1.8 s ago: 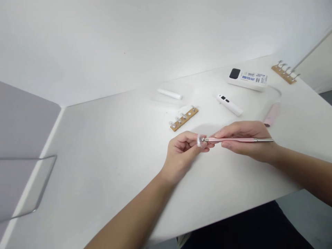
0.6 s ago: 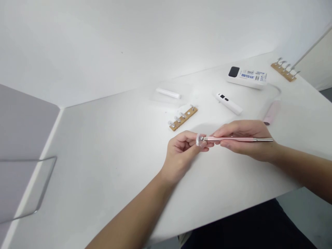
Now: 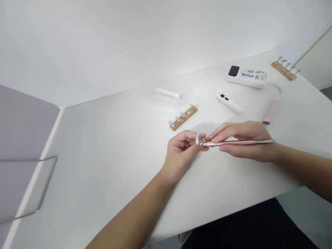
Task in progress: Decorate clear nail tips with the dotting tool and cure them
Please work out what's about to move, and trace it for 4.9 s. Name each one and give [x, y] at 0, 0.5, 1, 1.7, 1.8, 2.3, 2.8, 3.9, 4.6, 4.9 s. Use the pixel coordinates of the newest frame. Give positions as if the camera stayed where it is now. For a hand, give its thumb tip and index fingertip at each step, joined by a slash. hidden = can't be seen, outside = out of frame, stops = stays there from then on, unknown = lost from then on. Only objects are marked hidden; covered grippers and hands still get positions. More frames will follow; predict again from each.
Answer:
pink ball-tipped dotting tool: [237, 143] [237, 139] [237, 138] [238, 138] [238, 137] [238, 141] [238, 140] [237, 139] [243, 131] [247, 122]
left hand: [207, 143]/[204, 139] [208, 142]/[205, 141] [208, 142]/[204, 141] [207, 142]/[204, 142] [207, 141]/[204, 142] [208, 142]/[204, 139] [208, 143]/[205, 140] [207, 143]/[204, 141] [205, 138]/[200, 134] [205, 137]/[203, 134]
right hand: [221, 150]/[213, 146] [219, 146]/[214, 142] [220, 145]/[215, 141] [220, 145]/[215, 141] [221, 143]/[216, 140] [221, 148]/[214, 145] [221, 147]/[214, 144] [219, 146]/[215, 142] [225, 137]/[223, 132] [230, 125]/[230, 121]

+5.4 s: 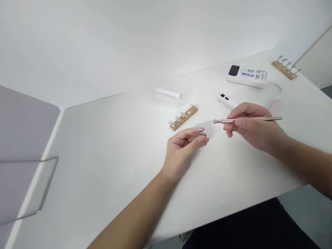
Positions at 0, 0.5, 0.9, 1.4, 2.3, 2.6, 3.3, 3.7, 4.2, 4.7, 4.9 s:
clear nail tip on small metal holder: [200, 130] [197, 137] [200, 140] stops
pink ball-tipped dotting tool: [248, 120] [242, 131] [241, 133] [241, 131] [239, 134] stops
left hand: [206, 137]/[201, 134] [208, 139]/[199, 138] [209, 141]/[203, 137] [208, 141]/[204, 137] [209, 142]/[207, 140] stops
right hand: [231, 122]/[232, 119] [223, 137]/[222, 131] [222, 137]/[220, 133] [222, 137]/[221, 131] [221, 142]/[217, 136] [222, 144]/[215, 141] [222, 146]/[215, 142] [221, 143]/[216, 140] [221, 143]/[215, 141] [222, 146]/[214, 142] [221, 143]/[215, 140]

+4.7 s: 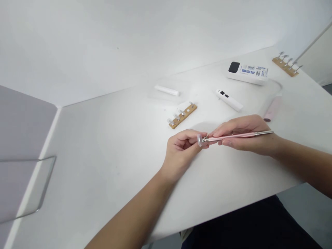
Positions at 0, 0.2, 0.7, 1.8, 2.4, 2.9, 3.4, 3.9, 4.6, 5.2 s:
pink ball-tipped dotting tool: [238, 136] [238, 134] [238, 135] [238, 135] [238, 135] [239, 133] [244, 131] stops
right hand: [222, 144]/[214, 140] [220, 141]/[214, 139] [220, 142]/[213, 139] [221, 143]/[214, 139] [220, 142]/[214, 139] [221, 141]/[216, 138] [224, 137]/[220, 134] [225, 134]/[222, 129] [224, 134]/[222, 131] [225, 138]/[222, 137]

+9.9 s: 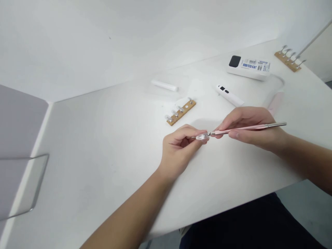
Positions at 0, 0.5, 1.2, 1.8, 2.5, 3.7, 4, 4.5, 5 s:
clear nail tip on small metal holder: [202, 137] [201, 136] [202, 138] [202, 137] [202, 138] [198, 132] stops
pink ball-tipped dotting tool: [247, 129] [247, 130] [247, 128] [247, 129] [247, 127] [252, 112] [236, 115] [223, 124] [225, 126]
left hand: [209, 138]/[208, 135] [208, 137]/[206, 135] [210, 139]/[208, 138] [209, 138]/[208, 135] [209, 139]/[208, 138] [207, 135]/[202, 131] [204, 134]/[200, 129] stops
right hand: [226, 135]/[224, 134] [227, 139]/[223, 137] [225, 133]/[223, 134] [227, 136]/[225, 135] [226, 134]/[223, 133] [227, 116]/[225, 112] [223, 121]/[215, 116] [223, 120]/[215, 121] [225, 122]/[213, 122]

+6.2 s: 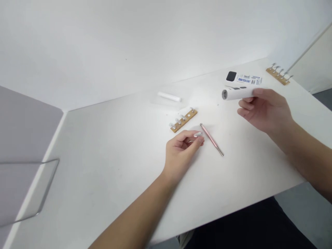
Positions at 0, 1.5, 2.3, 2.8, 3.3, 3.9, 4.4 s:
clear nail tip on small metal holder: [198, 135] [203, 138] stops
white handheld UV curing lamp: [242, 93] [244, 115] [240, 124] [239, 124] [246, 120] [243, 123] [243, 123]
left hand: [205, 139]/[200, 137] [206, 139]/[203, 140] [205, 145]/[204, 141] [205, 142]/[202, 138] [206, 140]/[204, 138] [206, 143]/[204, 138] [206, 144]/[204, 138]
right hand: [247, 93]/[252, 97] [233, 121]/[231, 119] [226, 131]/[229, 132] [226, 132]/[227, 130] [231, 127]/[232, 125] [229, 130]/[231, 131] [229, 130]/[230, 130]

